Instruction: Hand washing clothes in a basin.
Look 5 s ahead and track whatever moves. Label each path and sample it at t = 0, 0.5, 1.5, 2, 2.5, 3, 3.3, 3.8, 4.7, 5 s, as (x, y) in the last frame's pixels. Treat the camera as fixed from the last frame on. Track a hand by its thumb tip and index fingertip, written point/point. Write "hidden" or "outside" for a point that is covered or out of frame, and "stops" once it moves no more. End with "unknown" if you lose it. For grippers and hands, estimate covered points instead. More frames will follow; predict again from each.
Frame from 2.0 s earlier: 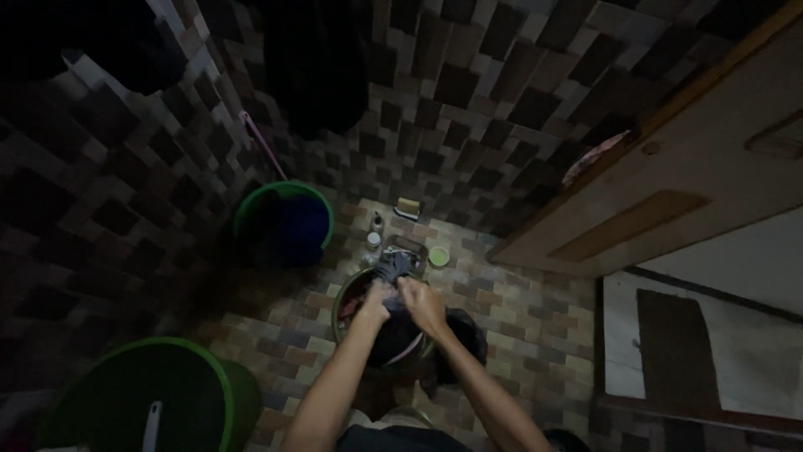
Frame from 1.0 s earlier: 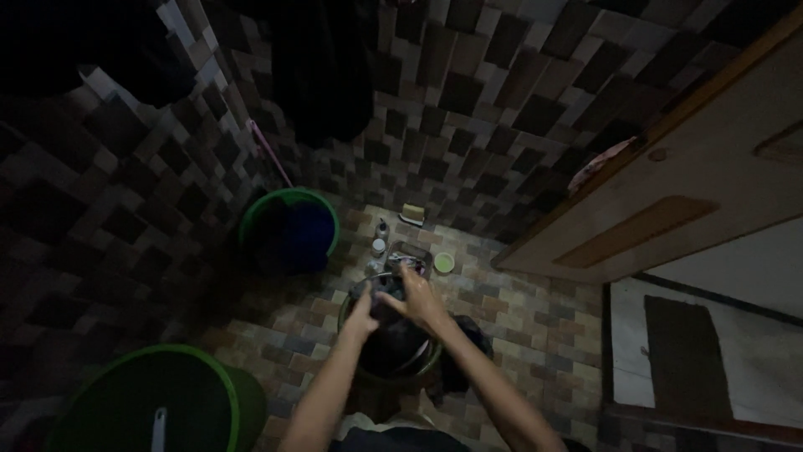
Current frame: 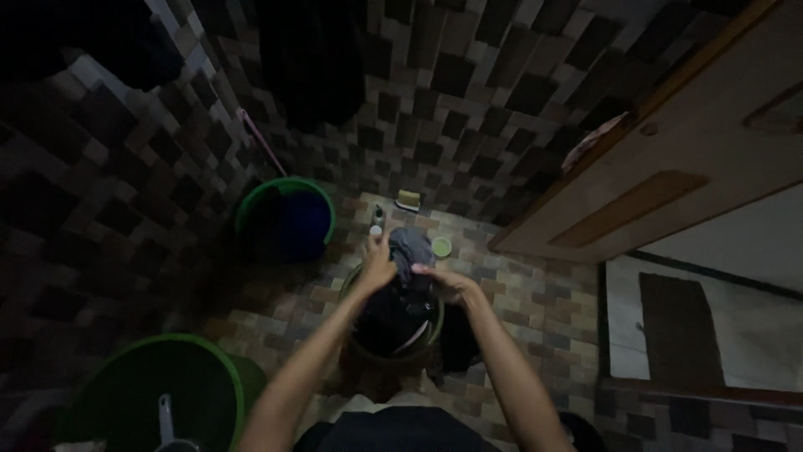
small grey cloth: (409, 254) (401, 270) (399, 273) (316, 302) stops
black garment with white print: (394, 324) (394, 324) (394, 324) (394, 324) (402, 282) (401, 273) (387, 236) (383, 277) (387, 282) (379, 300)
left hand: (392, 265)/(393, 227) (398, 256)/(426, 243) (375, 290)/(372, 259) (383, 321)/(377, 330) (388, 303)/(382, 304) (393, 284)/(387, 273) (379, 223)/(375, 224) (376, 269)/(372, 268) (375, 309)/(369, 299) (371, 312)/(364, 311)
right hand: (418, 263)/(410, 265) (390, 288)/(389, 263) (401, 284)/(402, 263) (346, 281)/(348, 266) (407, 302)/(405, 296) (396, 300)/(399, 276) (408, 244)/(409, 234) (416, 262)/(414, 269) (374, 317)/(383, 299) (378, 311)/(386, 300)

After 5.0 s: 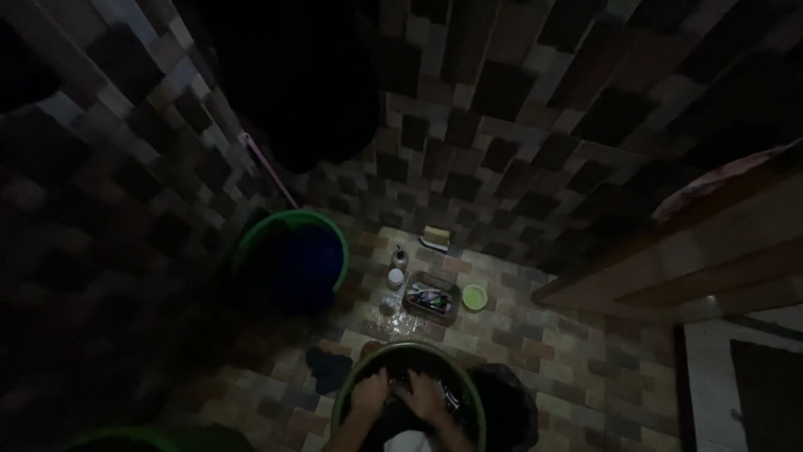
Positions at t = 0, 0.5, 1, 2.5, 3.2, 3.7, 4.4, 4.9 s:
black garment with white print: (400, 412) (404, 424) (396, 404) hidden outside outside hidden hidden
left hand: (389, 382)/(381, 379) (391, 399)/(381, 367) (394, 386)/(389, 361) (398, 364)/(407, 331) (380, 312)/(383, 274) (443, 420)/(423, 358) (428, 366)/(419, 341) (403, 356)/(393, 331)
right hand: (398, 388)/(408, 371) (408, 375)/(418, 355) (404, 390)/(405, 358) (473, 373)/(473, 342) (471, 371)/(467, 343) (464, 368)/(456, 368) (485, 356)/(489, 341) (486, 307)/(492, 338)

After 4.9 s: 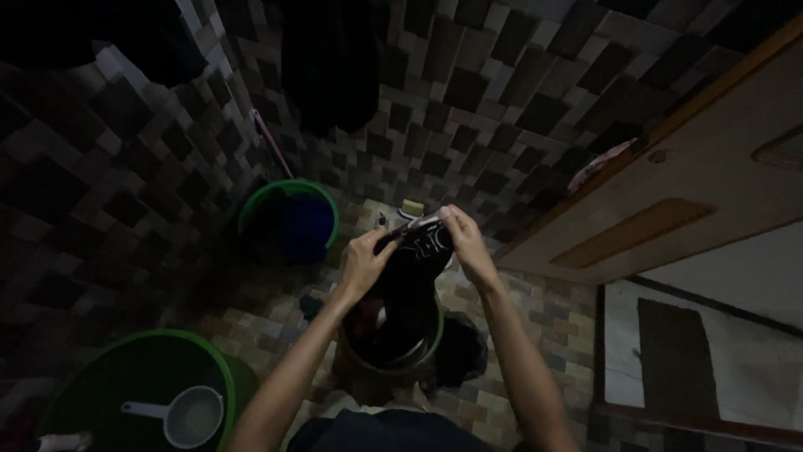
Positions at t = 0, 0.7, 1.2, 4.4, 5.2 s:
black garment with white print: (417, 257) (413, 268) (415, 271) (401, 302) (382, 294)
left hand: (396, 245)/(390, 232) (385, 249)/(382, 234) (433, 230)/(418, 227) (387, 318)/(393, 324) (374, 278)/(393, 281)
right hand: (445, 211)/(449, 232) (445, 227)/(439, 238) (433, 250)/(430, 230) (398, 300)/(408, 287) (373, 301)/(381, 295)

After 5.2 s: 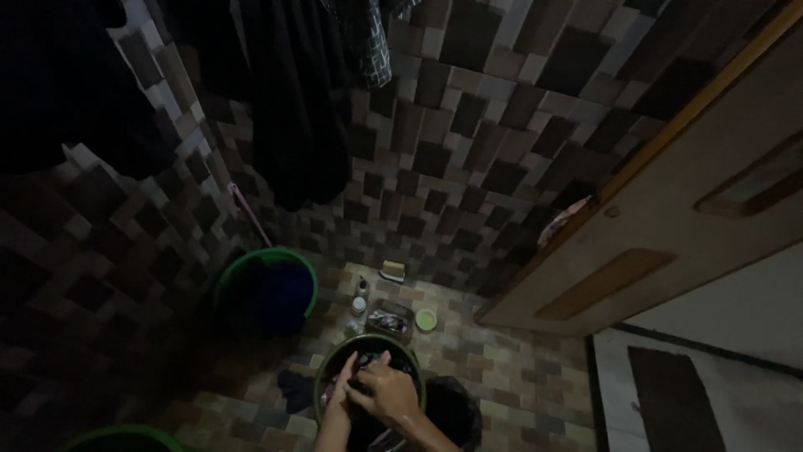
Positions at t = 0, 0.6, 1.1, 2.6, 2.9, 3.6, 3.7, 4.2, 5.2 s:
black garment with white print: (366, 372) (361, 381) (372, 385) (387, 365) (380, 376) (360, 347) (369, 362) (368, 350) (358, 362)
left hand: (358, 351)/(380, 353) (377, 356)/(384, 385) (360, 355)/(368, 365) (385, 332)/(388, 355) (358, 332)/(376, 345) (378, 338)/(372, 364) (396, 367)/(372, 385) (355, 335)/(374, 335) (350, 327)/(364, 332)
right hand: (354, 385)/(364, 376) (379, 357)/(375, 349) (370, 365)/(375, 373) (401, 332)/(395, 324) (371, 346)/(374, 348) (388, 329)/(378, 331) (379, 333)/(370, 328) (356, 332)/(361, 326) (352, 361)/(358, 354)

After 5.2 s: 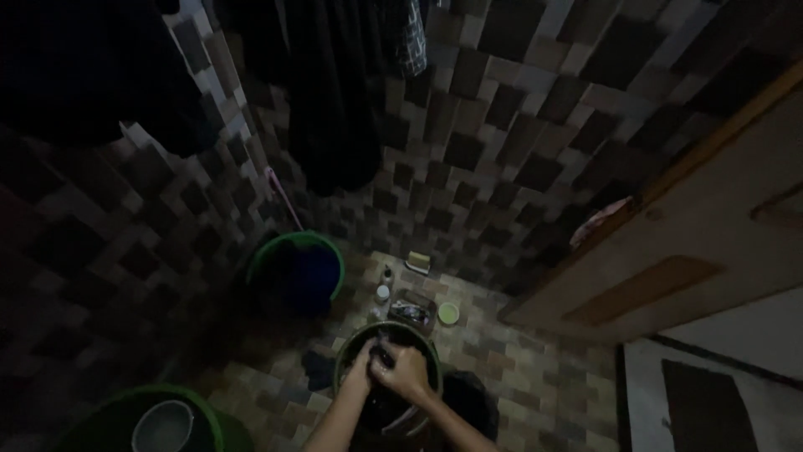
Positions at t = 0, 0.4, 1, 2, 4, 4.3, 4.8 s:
black garment with white print: (383, 359) (379, 340) (385, 364) (391, 357) (398, 341) (420, 353) (398, 350)
left hand: (376, 322)/(390, 328) (404, 334)/(396, 362) (383, 330)/(395, 342) (385, 330)/(398, 322) (405, 332)/(389, 352) (419, 357)/(418, 350) (385, 328)/(401, 326)
right hand: (377, 360)/(384, 352) (409, 341)/(406, 328) (376, 372)/(386, 368) (384, 339)/(392, 353) (418, 336)/(412, 331) (413, 314)/(425, 317) (395, 327)/(402, 333)

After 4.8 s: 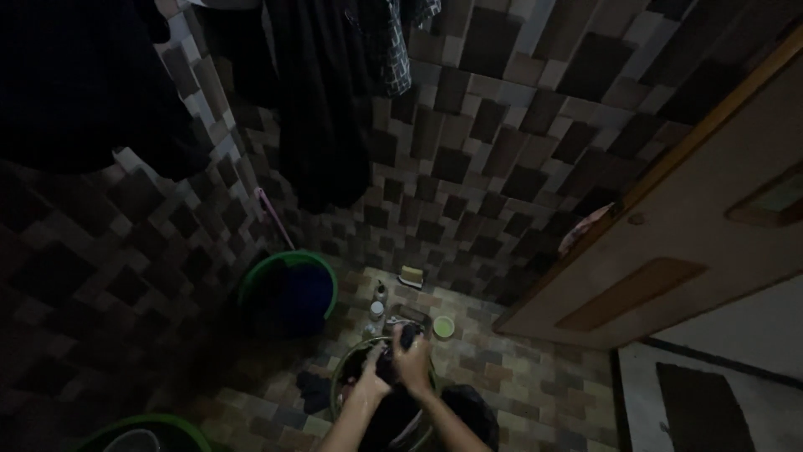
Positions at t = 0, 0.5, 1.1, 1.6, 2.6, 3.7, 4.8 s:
black garment with white print: (394, 358) (396, 355) (396, 367) (373, 371) (384, 353) (391, 356) (369, 346)
left hand: (380, 337)/(396, 335) (381, 332)/(402, 334) (390, 331)/(398, 349) (366, 336)/(383, 341) (377, 332)/(393, 331) (377, 323)/(385, 332) (360, 331)/(381, 332)
right hand: (389, 333)/(397, 339) (387, 348)/(387, 340) (407, 343)/(406, 347) (357, 377)/(366, 374) (372, 346)/(377, 357) (404, 320)/(404, 340) (372, 336)/(374, 342)

